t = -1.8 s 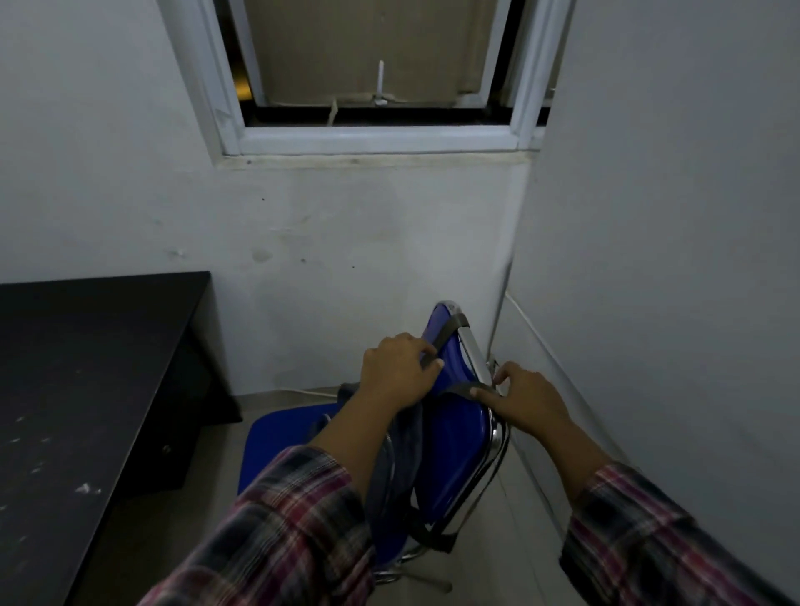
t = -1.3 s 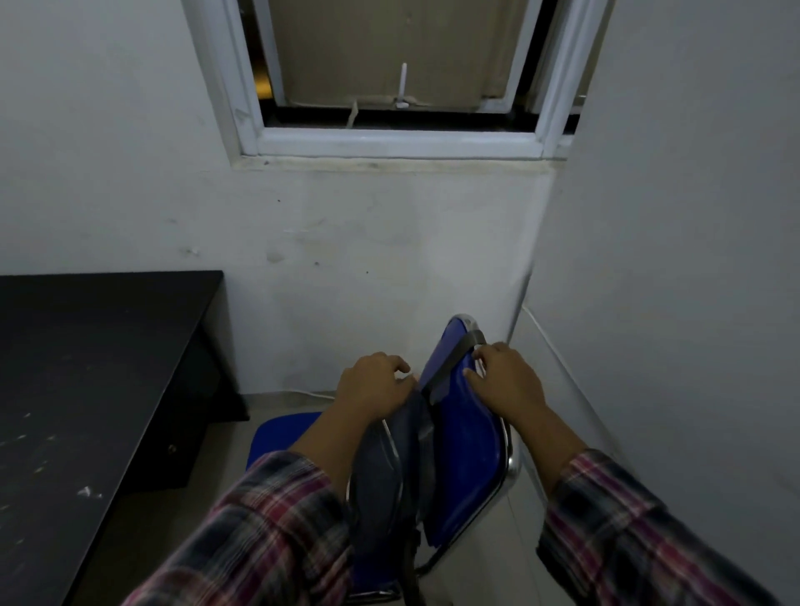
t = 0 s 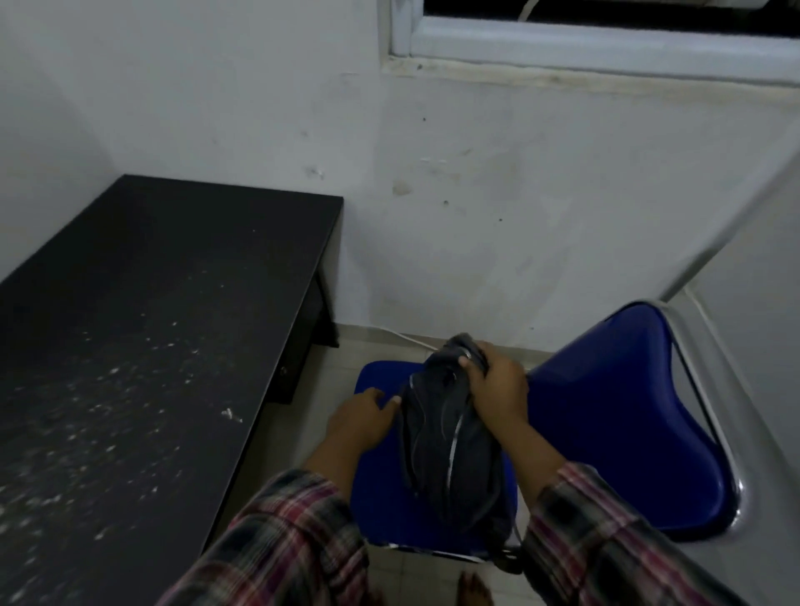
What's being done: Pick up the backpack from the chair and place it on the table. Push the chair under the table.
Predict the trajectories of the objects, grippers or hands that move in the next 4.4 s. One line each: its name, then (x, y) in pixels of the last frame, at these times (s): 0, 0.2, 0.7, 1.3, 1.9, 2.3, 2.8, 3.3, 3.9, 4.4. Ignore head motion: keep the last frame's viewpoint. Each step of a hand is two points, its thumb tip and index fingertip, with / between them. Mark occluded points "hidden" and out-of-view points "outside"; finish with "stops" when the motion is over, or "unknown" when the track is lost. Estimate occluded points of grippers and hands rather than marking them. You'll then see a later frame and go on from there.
dark gray backpack: (452, 440) (422, 391) (291, 185) (172, 136) (219, 200) stops
blue chair with metal frame: (531, 450) (531, 450) (531, 450) (531, 450) (531, 450) (531, 450) (531, 450) (517, 444) (520, 511) (521, 547)
left hand: (398, 396)/(378, 393) (366, 374)/(369, 402) (233, 288)/(317, 281) (137, 206)/(171, 208) (150, 210)/(145, 238) (197, 212)/(178, 247) (479, 260)/(450, 256) (673, 447)/(614, 398) outside outside
right hand: (463, 357)/(468, 345) (440, 297)/(443, 282) outside (191, 23)/(199, 12) (287, 176)/(297, 169) (339, 206)/(348, 204) (576, 276)/(584, 262) (709, 374)/(708, 361) outside outside

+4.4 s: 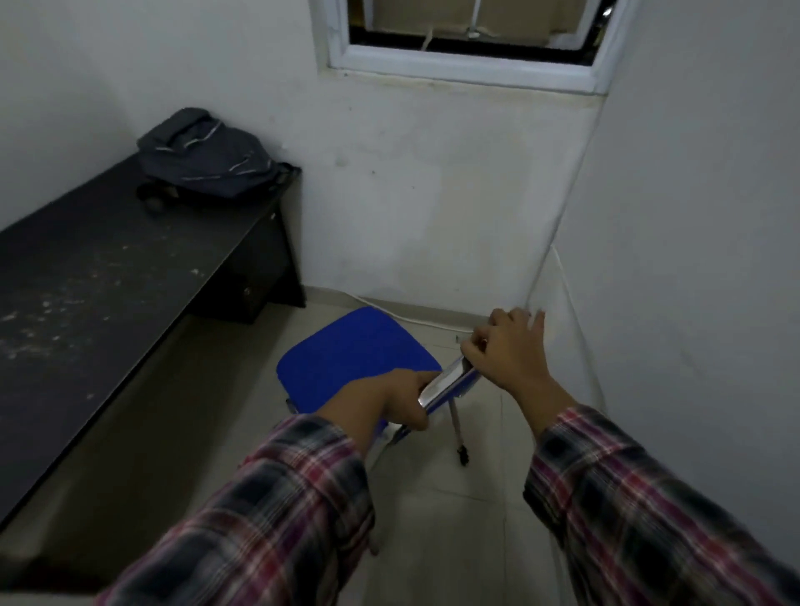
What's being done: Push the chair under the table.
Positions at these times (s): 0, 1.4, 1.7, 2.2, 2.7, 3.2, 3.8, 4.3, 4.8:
blue chair with metal frame: (388, 381) (169, 557) (205, 453) (223, 360) (235, 342) (286, 329) (226, 326) (199, 307) (229, 309)
left hand: (424, 425)/(442, 372) (207, 549)/(192, 534) (238, 436)/(226, 448) (243, 338)/(228, 358) (239, 328)/(225, 355) (286, 330)/(270, 346) (205, 311)/(184, 322) (173, 285)/(162, 309) (190, 315)/(176, 330)
right hand: (469, 341)/(478, 348) (235, 468)/(266, 462) (254, 384)/(277, 384) (246, 314)/(268, 320) (260, 316)/(262, 304) (301, 318)/(293, 304) (225, 300)/(229, 293) (200, 273)/(191, 269) (227, 279)/(219, 276)

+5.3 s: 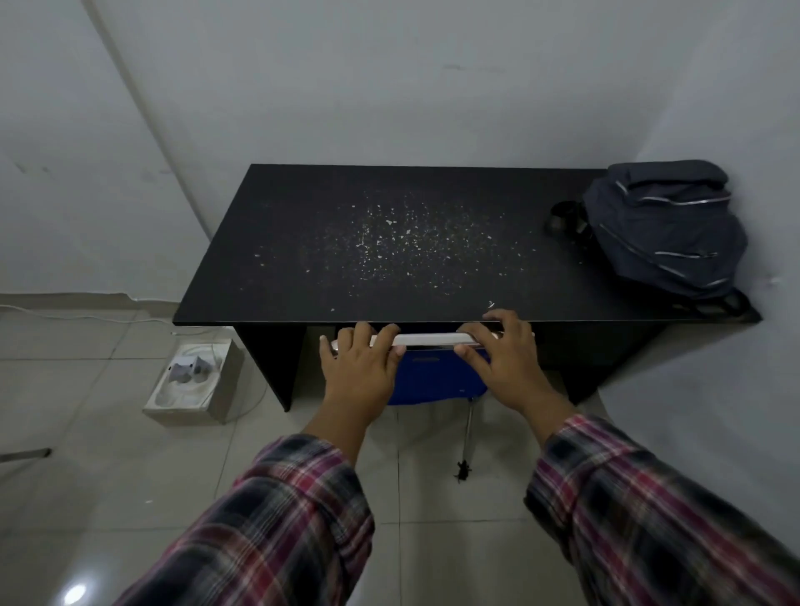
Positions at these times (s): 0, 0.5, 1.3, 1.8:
blue chair with metal frame: (425, 367) (412, 360) (397, 346) (410, 359)
left hand: (396, 344)/(390, 329) (385, 337)/(372, 326) (381, 316)/(377, 301) (388, 331)/(378, 319)
right hand: (461, 345)/(463, 333) (440, 335)/(446, 326) (438, 320)/(445, 307) (450, 332)/(458, 325)

